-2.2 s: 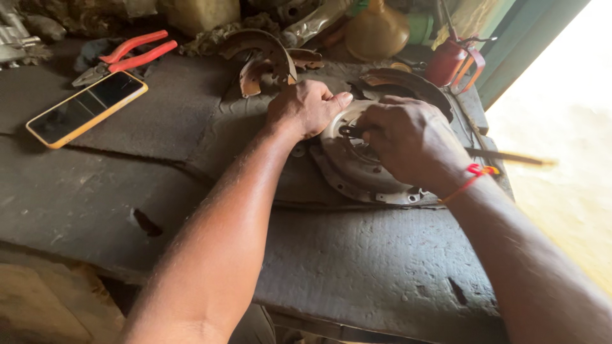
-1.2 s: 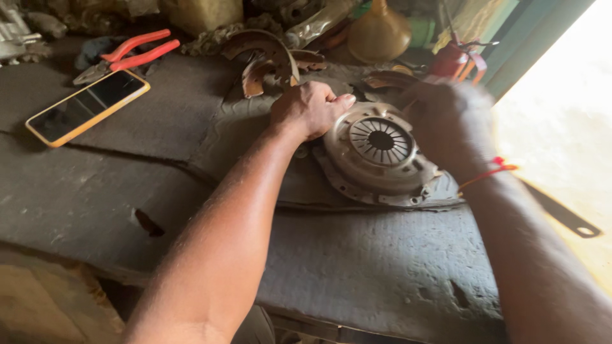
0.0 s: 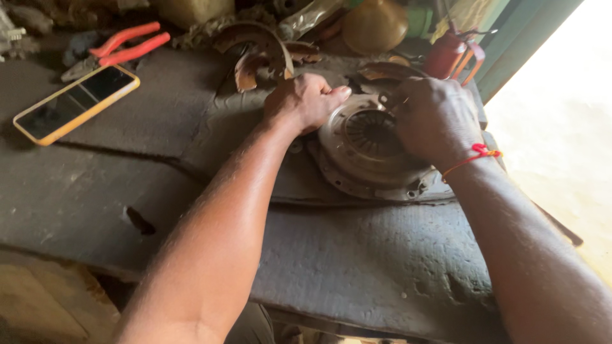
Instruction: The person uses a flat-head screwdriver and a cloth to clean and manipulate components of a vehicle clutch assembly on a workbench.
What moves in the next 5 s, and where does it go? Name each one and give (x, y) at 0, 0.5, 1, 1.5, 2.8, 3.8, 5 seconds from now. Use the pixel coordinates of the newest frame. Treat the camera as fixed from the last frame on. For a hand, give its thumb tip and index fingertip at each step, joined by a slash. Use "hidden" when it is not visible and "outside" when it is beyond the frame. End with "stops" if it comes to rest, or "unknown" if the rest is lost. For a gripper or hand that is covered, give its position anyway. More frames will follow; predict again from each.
flat metal hacksaw blade: (553, 222) (518, 205) (537, 209) (548, 188) (496, 95) (532, 146) (531, 205)
right hand: (399, 106)/(392, 102) (374, 121)/(361, 111) (376, 132)/(375, 126) (428, 103)/(411, 90) (404, 108)/(399, 104) (418, 124)/(406, 113) (409, 148)/(400, 138)

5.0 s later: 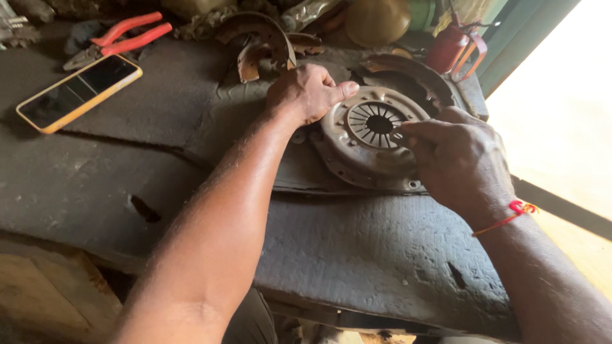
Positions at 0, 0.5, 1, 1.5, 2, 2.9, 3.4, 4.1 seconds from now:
flat metal hacksaw blade: (531, 192) (517, 191) (531, 195) (532, 192) (521, 185) (501, 172) (484, 162) (468, 169)
right hand: (411, 137)/(401, 127) (404, 141)/(393, 132) (399, 156)/(393, 128) (396, 169)/(382, 155) (366, 165)/(364, 150) (357, 158)/(348, 149) (350, 161)/(352, 151) (340, 162)/(332, 149)

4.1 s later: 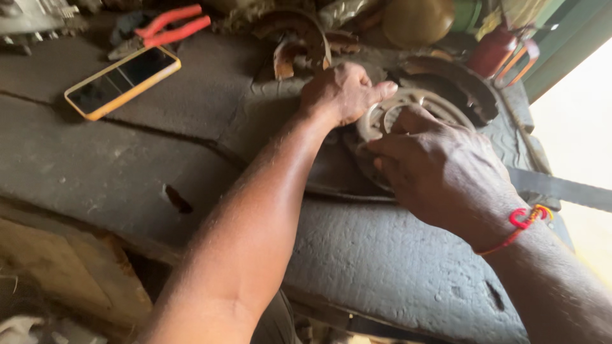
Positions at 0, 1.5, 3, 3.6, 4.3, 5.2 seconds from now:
flat metal hacksaw blade: (526, 182) (559, 161) (557, 164) (551, 161) (557, 161) (555, 164)
dirty grey cotton rag: (241, 19) (241, 19) (241, 19) (240, 2) outside (376, 101)
left hand: (396, 89)/(364, 103) (375, 59)/(357, 86) outside (233, 14)/(232, 9) outside (415, 86)/(426, 83)
right hand: (380, 165)/(372, 151) (389, 133)/(384, 124) (472, 77)/(473, 67) (471, 79)/(474, 66) (478, 79)/(480, 65) (477, 72)/(480, 68)

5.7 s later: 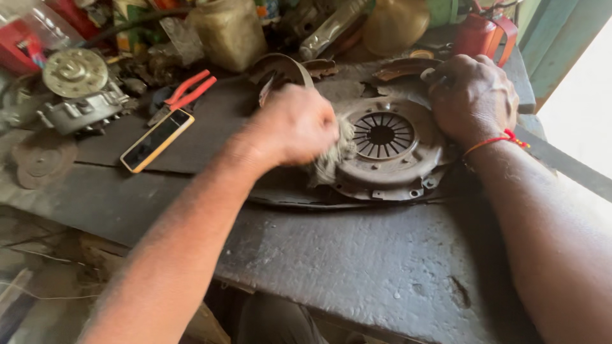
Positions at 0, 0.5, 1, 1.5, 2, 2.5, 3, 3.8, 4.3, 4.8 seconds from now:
flat metal hacksaw blade: (538, 149) (553, 151) (552, 148) (554, 161) (557, 157) (555, 154) (554, 155) (552, 152) (552, 155) (550, 150)
dirty grey cotton rag: (335, 151) (361, 140) (439, 173) (434, 178) (435, 157) (415, 103) (363, 139) (405, 106) (404, 132) (452, 105)
left hand: (324, 125)/(325, 125) (357, 125)/(359, 116) (441, 176)/(442, 167) (425, 174)/(440, 161) (432, 155)/(443, 150) (402, 96)/(408, 91) (355, 152)/(361, 148) (397, 97)/(396, 91) (398, 143)/(398, 138) unknown
right hand: (437, 85)/(439, 75) (442, 87)/(445, 75) (437, 76)/(449, 72) (461, 71)/(466, 63) (484, 63)/(483, 52) (472, 66)/(482, 54) (476, 65)/(481, 53) (472, 67)/(475, 56) (465, 63)/(473, 58) (467, 60)/(471, 53)

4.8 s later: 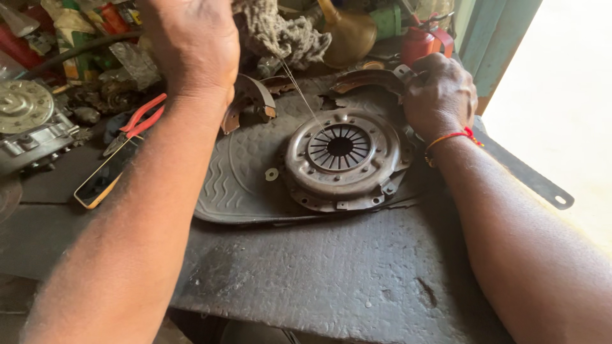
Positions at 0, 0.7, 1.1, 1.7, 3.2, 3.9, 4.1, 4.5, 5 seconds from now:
flat metal hacksaw blade: (494, 150) (505, 150) (496, 152) (500, 155) (497, 154) (500, 154) (500, 157) (506, 155) (514, 124)
dirty grey cotton rag: (397, 116) (479, 56) (401, 113) (325, 169) (329, 188) (272, 182) (267, 185) (250, 203) (262, 196)
right hand: (413, 72)/(416, 65) (406, 70)/(415, 62) (415, 75)/(416, 68) (411, 76)/(419, 70) (415, 75)/(420, 68) (413, 78)/(416, 70) (406, 79)/(416, 75) (412, 78)/(417, 76) (384, 119)/(378, 111)

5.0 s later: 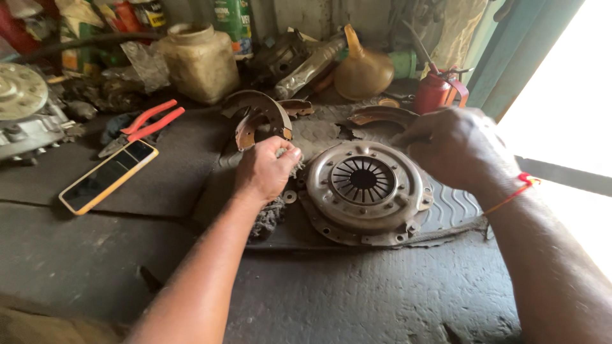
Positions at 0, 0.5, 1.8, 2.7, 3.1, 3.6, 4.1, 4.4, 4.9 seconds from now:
flat metal hacksaw blade: (534, 168) (528, 173) (498, 171) (467, 160) (503, 170) (476, 159) (470, 156) (470, 156) (463, 117)
dirty grey cotton rag: (270, 212) (272, 212) (278, 216) stops
left hand: (299, 151)/(293, 153) (302, 153)/(298, 156) (306, 156)/(302, 156) (306, 155)/(310, 156) stops
right hand: (407, 149)/(400, 140) (393, 152)/(393, 143) (379, 152)/(376, 144) (357, 156)/(357, 142) (386, 142)/(383, 133) (368, 151)/(360, 150) (368, 143)/(365, 149) (376, 148)/(376, 157) (371, 142)/(365, 149)

